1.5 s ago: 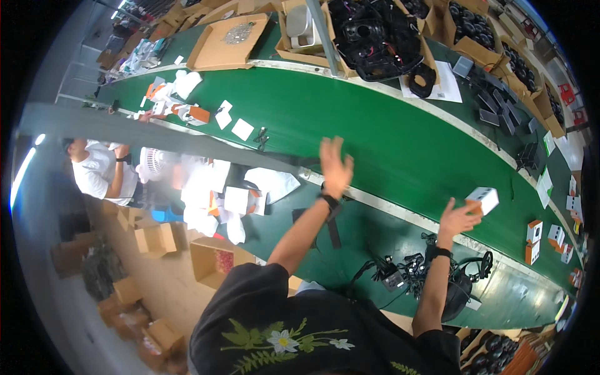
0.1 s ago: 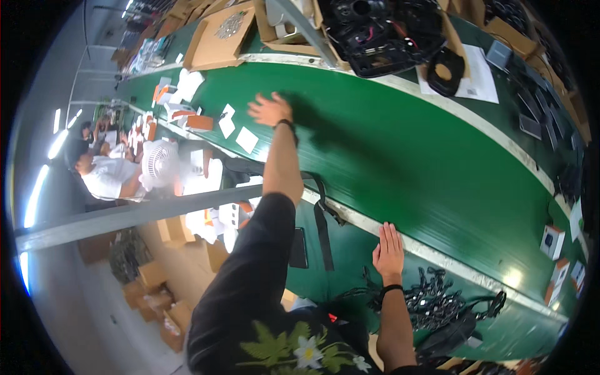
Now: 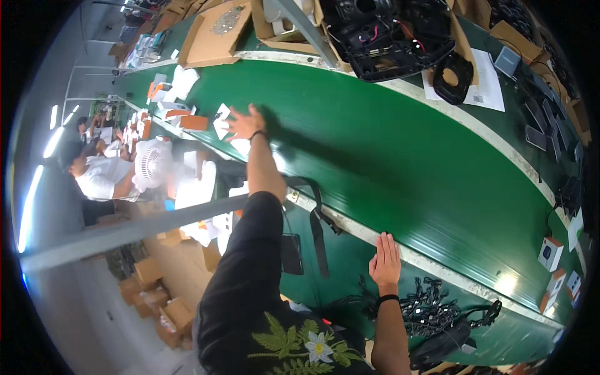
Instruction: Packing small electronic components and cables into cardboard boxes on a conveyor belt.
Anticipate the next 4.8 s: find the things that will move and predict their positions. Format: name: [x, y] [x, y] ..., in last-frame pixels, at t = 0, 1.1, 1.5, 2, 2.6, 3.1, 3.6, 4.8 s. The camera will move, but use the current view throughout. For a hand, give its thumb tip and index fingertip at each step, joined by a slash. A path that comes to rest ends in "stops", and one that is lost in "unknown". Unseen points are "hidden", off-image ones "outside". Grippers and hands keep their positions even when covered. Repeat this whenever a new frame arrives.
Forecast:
white paper leaflet: [241, 145] [241, 145] [241, 145] [241, 145] [241, 145] [327, 162] [343, 168] [362, 196]
white paper leaflet: [221, 128] [221, 128] [221, 128] [221, 128] [358, 147] [356, 167] [351, 169] [375, 193]
white paper leaflet: [223, 112] [229, 114] [288, 109] [317, 112] [327, 115] [341, 164] [343, 165] [367, 194]
small bundled black cable: hidden [220, 122] [268, 109] [320, 101] [479, 282] stops
left hand: [257, 105]/[234, 108] [260, 105]/[236, 107] [320, 118]/[298, 109] [331, 118]/[304, 105] [374, 152]/[338, 103] [362, 174]/[333, 145] [356, 184]/[337, 152] [368, 193]/[373, 182]

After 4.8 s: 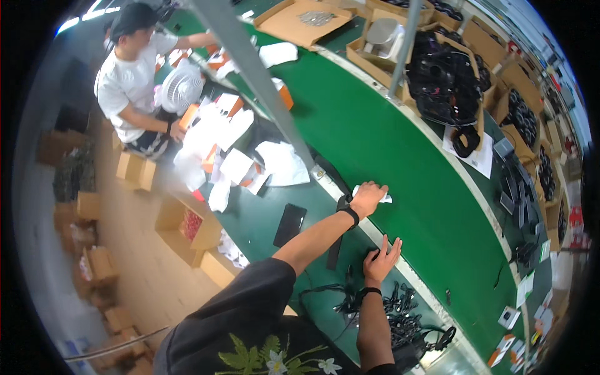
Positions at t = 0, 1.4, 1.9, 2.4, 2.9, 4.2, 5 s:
white and orange product box: [281, 94] [281, 94] [281, 94] [297, 101] [325, 112] [415, 227] [414, 244]
small bundled black cable: [448, 297] [448, 297] [448, 297] [452, 309] [458, 287] [414, 223] hidden
left hand: [375, 196]/[383, 189] [257, 256]/[253, 251] [357, 162]/[346, 135] [327, 121]/[296, 97] [328, 122]/[297, 104] [402, 223]/[408, 215] [407, 244]/[425, 241]
right hand: [380, 250]/[389, 233] [383, 250]/[393, 235] [414, 302]/[421, 295] [449, 316]/[456, 311] [455, 297]/[457, 295] [416, 234]/[413, 230] [412, 262]/[419, 261]

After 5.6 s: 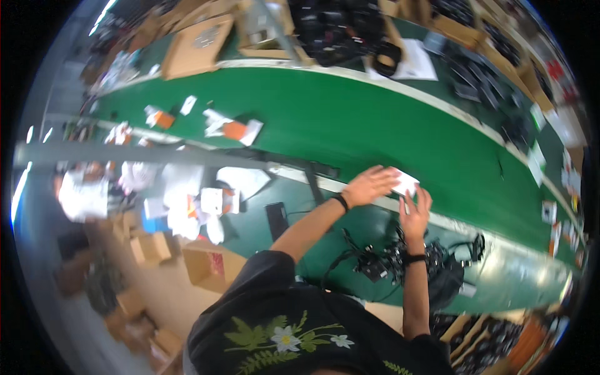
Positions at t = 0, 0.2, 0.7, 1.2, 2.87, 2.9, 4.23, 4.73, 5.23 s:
white and orange product box: [404, 183] [409, 181] [517, 190] stops
white and orange product box: [232, 129] [232, 129] [234, 125] [328, 137] [419, 175] [422, 177] [484, 185] stops
white paper leaflet: [251, 132] [251, 132] [251, 132] [251, 132] [251, 132] [251, 132] [307, 140] [366, 202] [387, 189]
left hand: [391, 194]/[403, 182] [389, 189]/[400, 172] [250, 128]/[243, 126] [318, 146]/[322, 136] [404, 181]/[407, 169] [402, 182]/[410, 171] [304, 147]/[301, 143] [351, 193]/[353, 188] [293, 132]/[287, 124]
right hand: [407, 199]/[411, 190] [407, 192]/[418, 177] [436, 223]/[444, 213] [413, 240]/[421, 233] [408, 195]/[410, 187] [408, 196]/[411, 188] [430, 208]/[439, 199] [374, 208]/[374, 207] [397, 201]/[400, 206]

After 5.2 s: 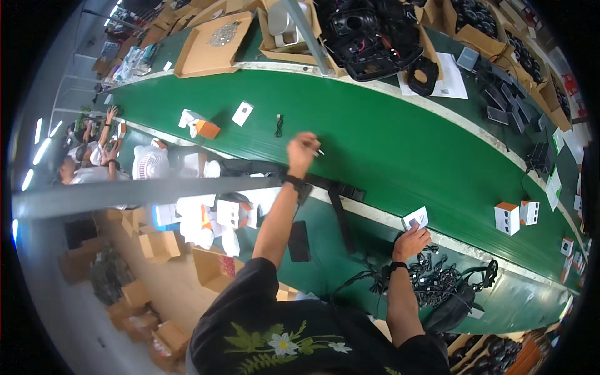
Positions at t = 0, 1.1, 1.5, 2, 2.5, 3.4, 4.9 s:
white and orange product box: [204, 128] [204, 128] [204, 128] [204, 128] [204, 128] [204, 128] [196, 163]
white paper leaflet: [415, 219] [417, 225] [420, 223] [413, 223] [401, 239] hidden hidden
white paper leaflet: [242, 113] [242, 113] [265, 119] [272, 116] [291, 374] hidden hidden
left hand: [317, 144]/[312, 135] [451, 260]/[452, 243] [271, 102]/[257, 96] [296, 116]/[282, 116] [337, 277]/[337, 267] [265, 274]/[262, 282] [255, 151]/[229, 138]
right hand: [419, 224]/[421, 228] [440, 242]/[442, 242] [419, 225]/[419, 231] [422, 225]/[422, 233] [409, 223]/[409, 222] [379, 299]/[370, 281] [424, 268]/[429, 273]

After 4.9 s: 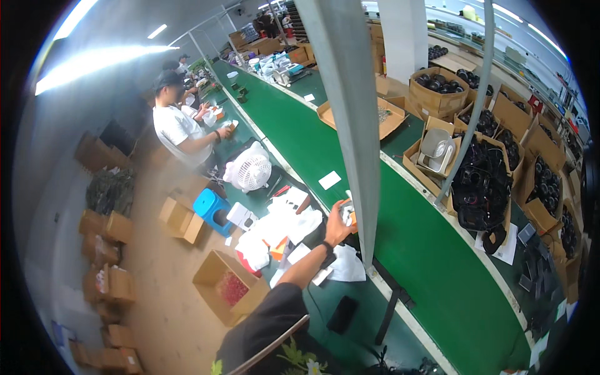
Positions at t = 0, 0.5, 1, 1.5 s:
white and orange product box: [349, 215] [346, 324] [410, 332] [417, 330]
small bundled black cable: hidden hidden [419, 359] [416, 331]
left hand: [358, 228]/[345, 203] [353, 334]/[340, 306] [404, 341]/[405, 315] [412, 326]/[405, 320]
right hand: outside outside [420, 368]/[422, 363] [418, 333]/[422, 330]

